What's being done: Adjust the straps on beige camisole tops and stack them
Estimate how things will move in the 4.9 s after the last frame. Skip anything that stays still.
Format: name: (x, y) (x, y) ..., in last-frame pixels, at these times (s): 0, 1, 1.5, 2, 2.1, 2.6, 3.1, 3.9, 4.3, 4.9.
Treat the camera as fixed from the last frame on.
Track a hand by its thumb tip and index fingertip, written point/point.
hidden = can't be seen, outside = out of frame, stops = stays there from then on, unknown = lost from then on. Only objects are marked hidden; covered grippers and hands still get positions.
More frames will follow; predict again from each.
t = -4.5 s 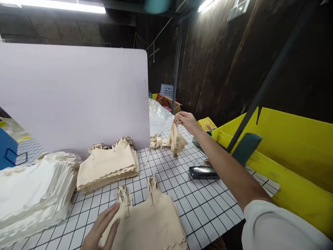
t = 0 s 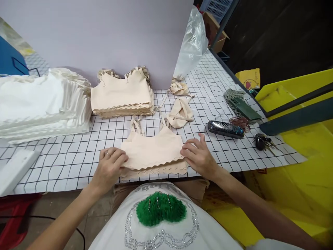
beige camisole top: (152, 149) (152, 154) (151, 155) (149, 159) (150, 159) (149, 161) (148, 160) (152, 158) stops
left hand: (121, 156)/(127, 159) (134, 125)/(132, 128) (136, 132)/(134, 135) (130, 123)/(140, 132) (130, 123)/(141, 132) (141, 138)/(141, 140) (137, 140)/(137, 142) (141, 149)/(137, 145) (141, 147)/(140, 148) (141, 147)/(140, 149)
right hand: (186, 149)/(181, 154) (138, 129)/(141, 133) (137, 112)/(142, 113) (139, 119)/(135, 121) (141, 123)/(132, 124) (141, 133)/(130, 132) (133, 140)/(134, 138) (145, 140)/(144, 143) (145, 141)/(144, 145) (145, 141)/(145, 146)

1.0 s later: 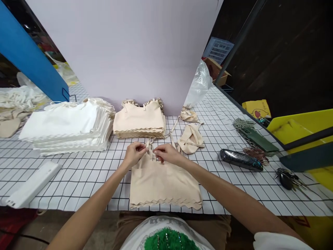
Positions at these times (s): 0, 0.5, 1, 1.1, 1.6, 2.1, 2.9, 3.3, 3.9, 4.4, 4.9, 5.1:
beige camisole top: (164, 181) (164, 181) (163, 185) (163, 185) (162, 188) (162, 186) (163, 184) stops
left hand: (148, 148)/(145, 150) (150, 155)/(147, 158) (148, 146)/(155, 156) (148, 147)/(156, 156) (157, 162)/(155, 164) (151, 163)/(151, 165) (153, 173)/(149, 168) (153, 171)/(152, 171) (153, 171)/(151, 173) stops
right hand: (151, 152)/(154, 156) (153, 137)/(157, 138) (155, 144)/(151, 145) (157, 147)/(149, 148) (156, 157)/(146, 155) (149, 163)/(149, 162) (157, 164)/(156, 167) (157, 164)/(156, 169) (157, 165)/(157, 170) (157, 166)/(158, 172) (153, 166)/(151, 171) (148, 162)/(149, 163)

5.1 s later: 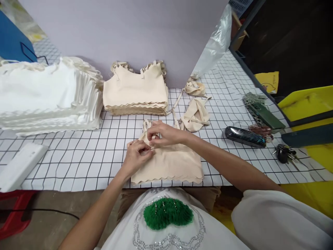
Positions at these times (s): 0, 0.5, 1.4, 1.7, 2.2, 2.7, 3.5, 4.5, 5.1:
beige camisole top: (166, 162) (165, 159) (167, 159) (169, 161) (172, 164) (174, 164) (167, 159) stops
left hand: (153, 151)/(150, 153) (151, 138)/(150, 133) (183, 112)/(182, 115) (188, 122)/(184, 131) (181, 137)/(176, 139) (186, 138)/(179, 141) (177, 149)/(175, 150) stops
right hand: (149, 141)/(150, 143) (184, 109)/(184, 113) (178, 120)/(177, 123) (186, 122)/(183, 124) (184, 130)/(177, 125) (180, 136)/(178, 136) (182, 144)/(183, 147) (180, 147)/(180, 150) (182, 137)/(186, 139)

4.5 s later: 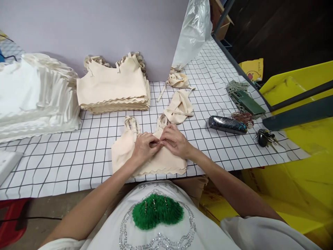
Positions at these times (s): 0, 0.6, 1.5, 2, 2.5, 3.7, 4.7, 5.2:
beige camisole top: (180, 108) (180, 108) (180, 108) (209, 67) hidden hidden hidden (139, 79)
left hand: (161, 143)/(158, 145) (161, 144)/(159, 145) (153, 161)/(150, 140) (139, 140)/(142, 127) (198, 69)/(183, 68) (76, 19)/(83, 58) unknown
right hand: (161, 140)/(162, 144) (162, 130)/(167, 132) (177, 145)/(175, 135) (218, 29)/(221, 43) unknown

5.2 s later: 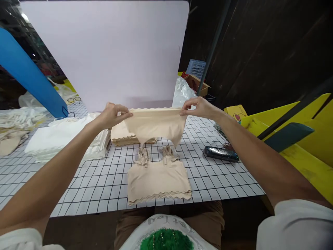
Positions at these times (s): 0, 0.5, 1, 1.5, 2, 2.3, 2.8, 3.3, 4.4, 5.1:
beige camisole top: (156, 125) (157, 156) (158, 173) (155, 179) (157, 180) (157, 176) (156, 177) stops
left hand: (133, 115)/(127, 119) (135, 150)/(135, 155) (132, 185)/(138, 189) (131, 159)/(129, 163) (137, 145)/(136, 146) (143, 142)/(145, 144) (143, 145)/(144, 145) (147, 157)/(146, 158) (142, 177)/(139, 176) (142, 176)/(141, 177)
right hand: (178, 114)/(184, 113) (178, 148)/(181, 151) (188, 180)/(186, 185) (179, 185)/(181, 188) (159, 159)/(156, 161) (144, 141)/(144, 148) (144, 150)/(149, 154) (148, 153)/(147, 145) (144, 169)/(144, 171) (142, 171)/(142, 174)

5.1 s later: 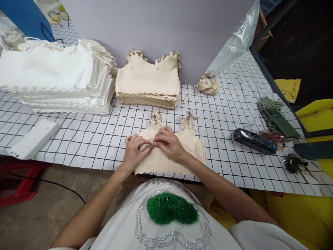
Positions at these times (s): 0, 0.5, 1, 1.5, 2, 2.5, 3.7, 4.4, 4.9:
beige camisole top: (168, 153) (170, 154) (173, 153) (171, 153) (176, 157) (178, 155) (171, 152) stops
loose beige strap: hidden hidden hidden hidden hidden hidden (204, 111) (213, 125) (209, 146)
left hand: (152, 145)/(151, 147) (154, 146)/(152, 147) (158, 153)/(156, 134) (162, 139)/(164, 126) (193, 132)/(189, 129) (188, 124)/(186, 122) (183, 157)/(191, 146) (209, 137)/(211, 140) unknown
right hand: (153, 141)/(153, 145) (156, 137)/(159, 140) (158, 130)/(151, 116) (187, 123)/(185, 124) (193, 118)/(194, 120) (203, 123)/(202, 125) (211, 111)/(207, 103) (216, 123)/(211, 126) (213, 143)/(204, 143)

